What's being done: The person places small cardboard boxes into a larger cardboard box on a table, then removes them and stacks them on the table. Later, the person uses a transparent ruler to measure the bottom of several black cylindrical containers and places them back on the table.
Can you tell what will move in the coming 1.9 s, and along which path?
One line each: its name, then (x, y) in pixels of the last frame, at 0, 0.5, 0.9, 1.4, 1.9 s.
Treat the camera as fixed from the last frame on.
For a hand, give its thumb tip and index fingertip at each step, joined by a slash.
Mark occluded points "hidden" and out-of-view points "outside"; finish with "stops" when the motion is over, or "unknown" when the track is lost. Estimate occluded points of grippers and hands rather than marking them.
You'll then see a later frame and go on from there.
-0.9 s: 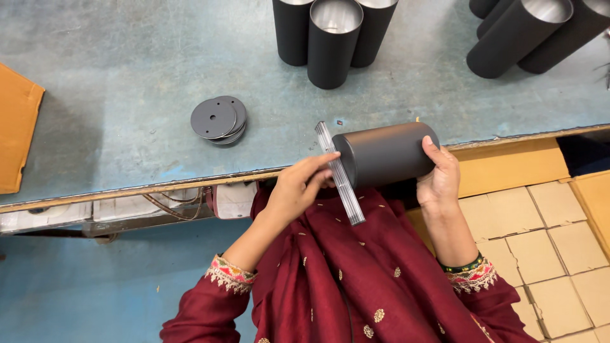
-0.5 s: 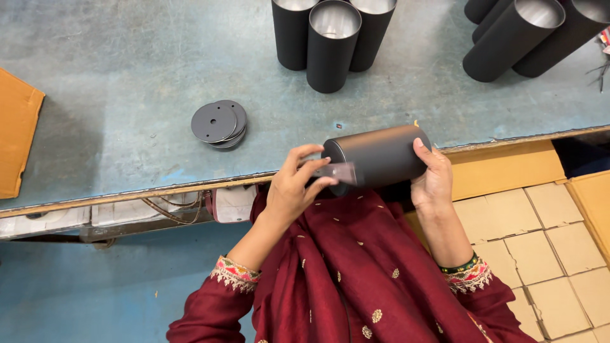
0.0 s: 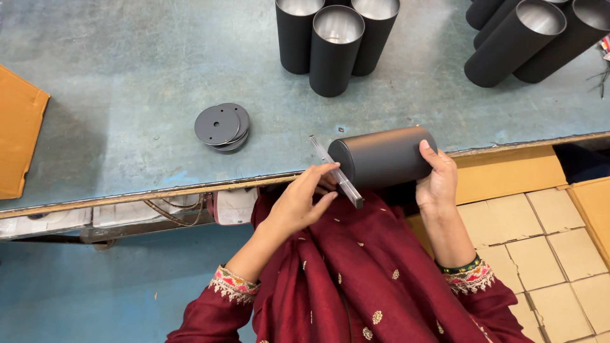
black cylindrical container: (385, 157) (376, 153) (347, 162) (427, 156) (466, 133)
transparent ruler: (336, 172) (319, 167) (309, 176) (205, 109) (212, 96)
black round end cap: (340, 163) (323, 166) (293, 171) (214, 123) (226, 125)
left hand: (333, 195)/(337, 164) (321, 166)/(315, 154) (298, 169)/(312, 165) (206, 112)/(200, 109) (215, 101)/(212, 101)
right hand: (424, 143)/(417, 137) (412, 146)/(406, 144) (360, 197)/(381, 180) (450, 156)/(457, 148) (457, 136)/(477, 136)

